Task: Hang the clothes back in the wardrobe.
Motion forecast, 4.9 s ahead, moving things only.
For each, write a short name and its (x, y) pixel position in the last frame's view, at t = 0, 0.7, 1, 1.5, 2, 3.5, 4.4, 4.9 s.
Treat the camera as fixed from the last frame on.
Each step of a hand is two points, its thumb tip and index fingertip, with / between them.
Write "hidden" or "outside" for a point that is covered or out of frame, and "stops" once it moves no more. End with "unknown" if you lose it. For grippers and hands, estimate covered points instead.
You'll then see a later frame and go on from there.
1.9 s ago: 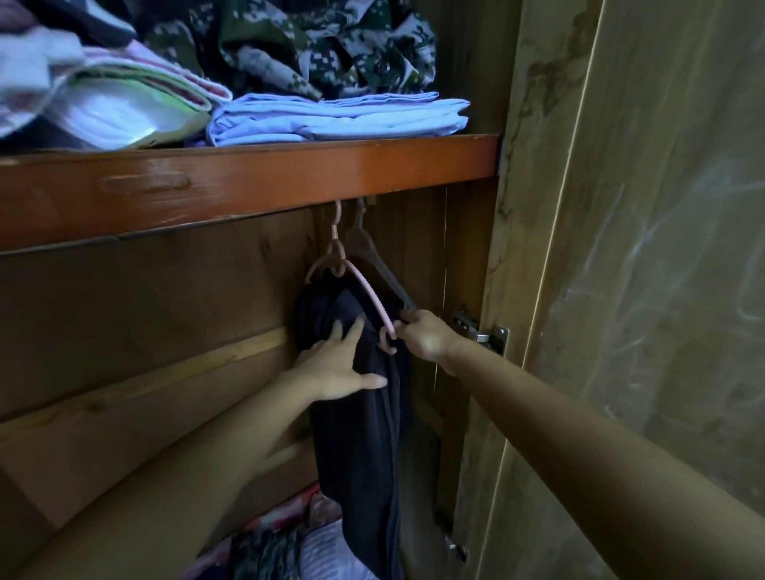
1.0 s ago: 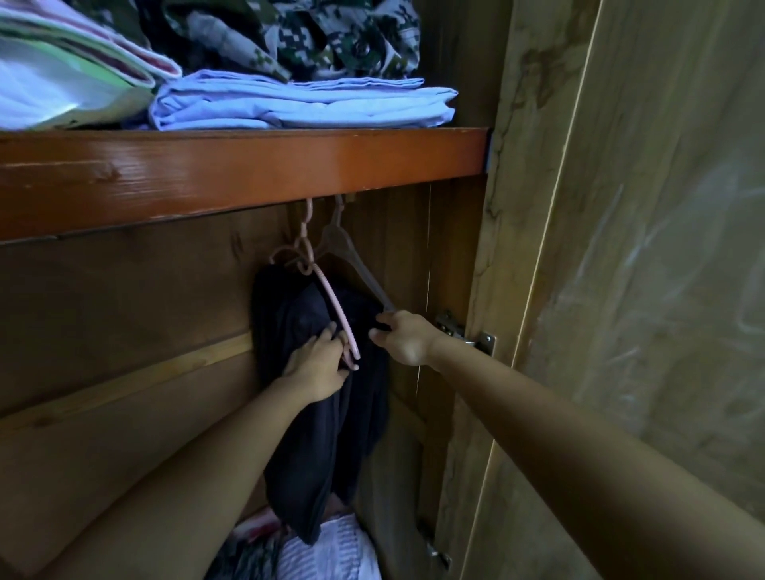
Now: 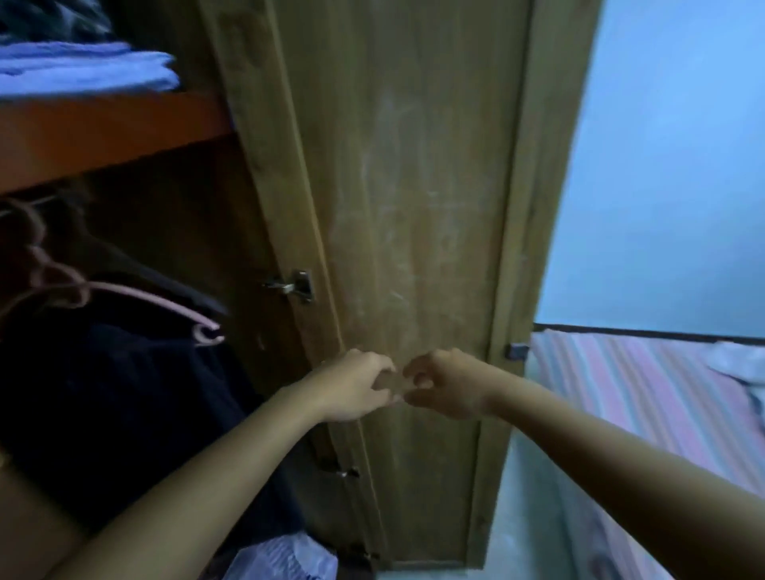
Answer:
navy trousers on blue wire hanger: hidden outside outside outside outside outside (276, 527) (170, 452)
left hand: (404, 393)/(401, 375) outside outside outside outside (522, 495)/(518, 467) (54, 479)/(45, 451) (29, 356)/outside
right hand: (399, 391)/(401, 380) outside outside outside outside outside (313, 364)/(329, 400) (140, 282)/(139, 316)

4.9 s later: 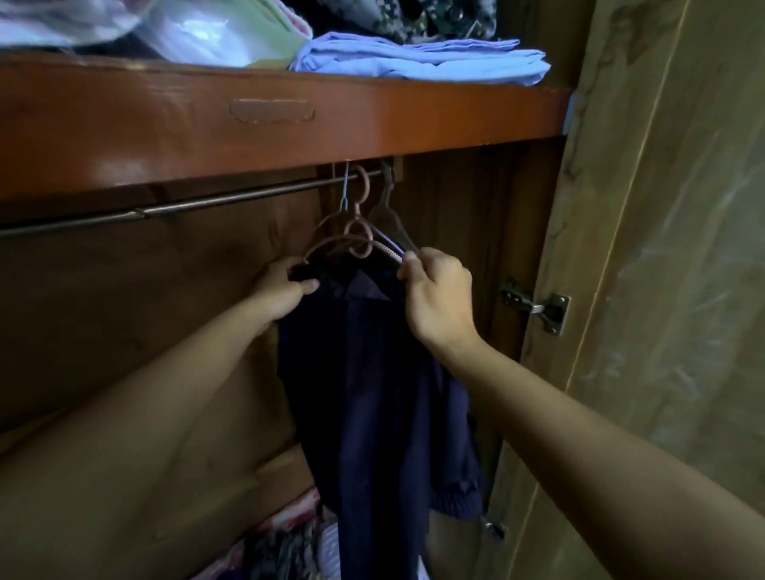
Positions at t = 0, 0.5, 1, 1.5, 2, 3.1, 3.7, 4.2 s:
navy trousers on blue wire hanger: (377, 401) (354, 376) (379, 392) (410, 392) (405, 383) stops
left hand: (317, 279)/(303, 257) (351, 302)/(350, 297) (386, 313)/(368, 298) (377, 361)/(354, 344) outside unknown
right hand: (413, 251)/(401, 279) (383, 281)/(384, 303) (415, 301)/(404, 313) (488, 384)/(482, 385) outside unknown

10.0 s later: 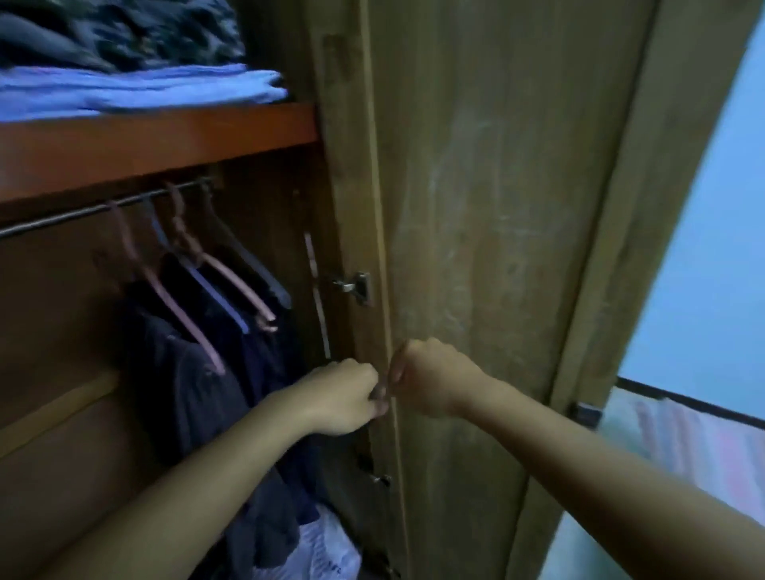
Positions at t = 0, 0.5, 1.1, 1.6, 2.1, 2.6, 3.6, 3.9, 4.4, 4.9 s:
dark navy trousers on notched wire hanger: hidden outside outside outside outside outside outside outside outside (492, 529)
left hand: (392, 404)/(384, 407) (640, 530)/(642, 503) outside outside outside outside outside outside (584, 446)/(596, 458) (381, 382)/(393, 382)
right hand: (388, 387)/(393, 388) (678, 561)/(686, 576) unknown

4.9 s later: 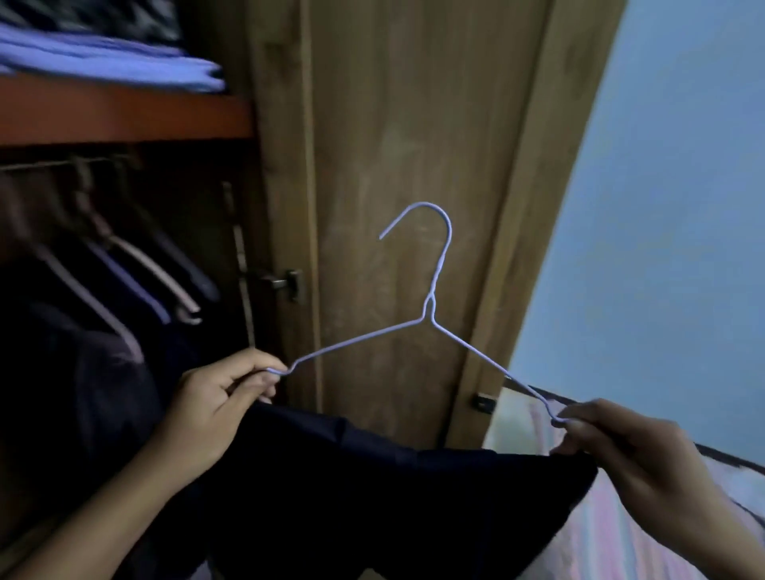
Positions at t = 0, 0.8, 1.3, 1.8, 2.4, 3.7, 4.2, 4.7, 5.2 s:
dark navy trousers on notched wire hanger: (382, 508) (86, 548) (61, 468) (78, 468) (55, 510) hidden hidden hidden hidden
left hand: (276, 373)/(289, 371) outside outside outside (78, 402)/(37, 429) outside/(701, 560) outside outside outside
right hand: (569, 422)/(556, 431) (72, 420)/(85, 444) (0, 305)/(3, 305) (39, 334)/(35, 324) (130, 370)/(137, 384) outside outside outside outside

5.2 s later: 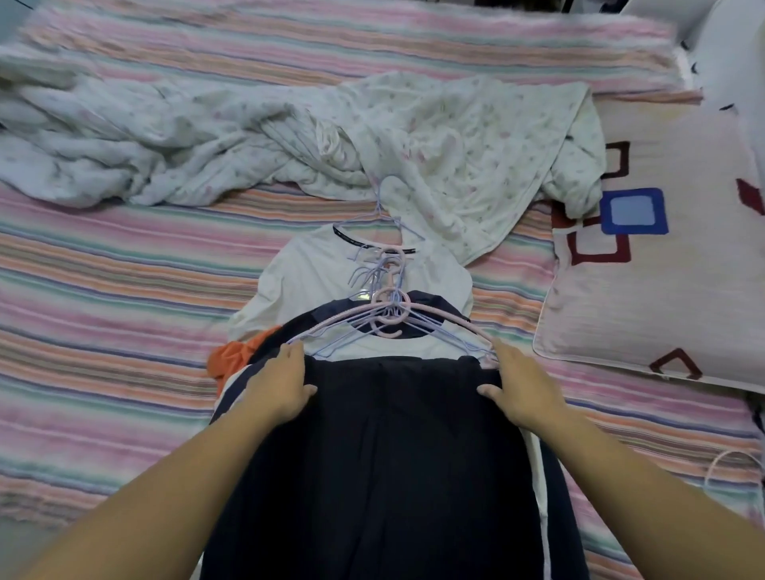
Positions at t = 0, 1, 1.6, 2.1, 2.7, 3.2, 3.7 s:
black trousers on blue wire hanger: (388, 460) outside hidden hidden hidden hidden hidden
left hand: (314, 387)/(301, 346) (115, 497)/(100, 528) unknown
right hand: (478, 384)/(492, 338) (466, 469)/(483, 496) unknown

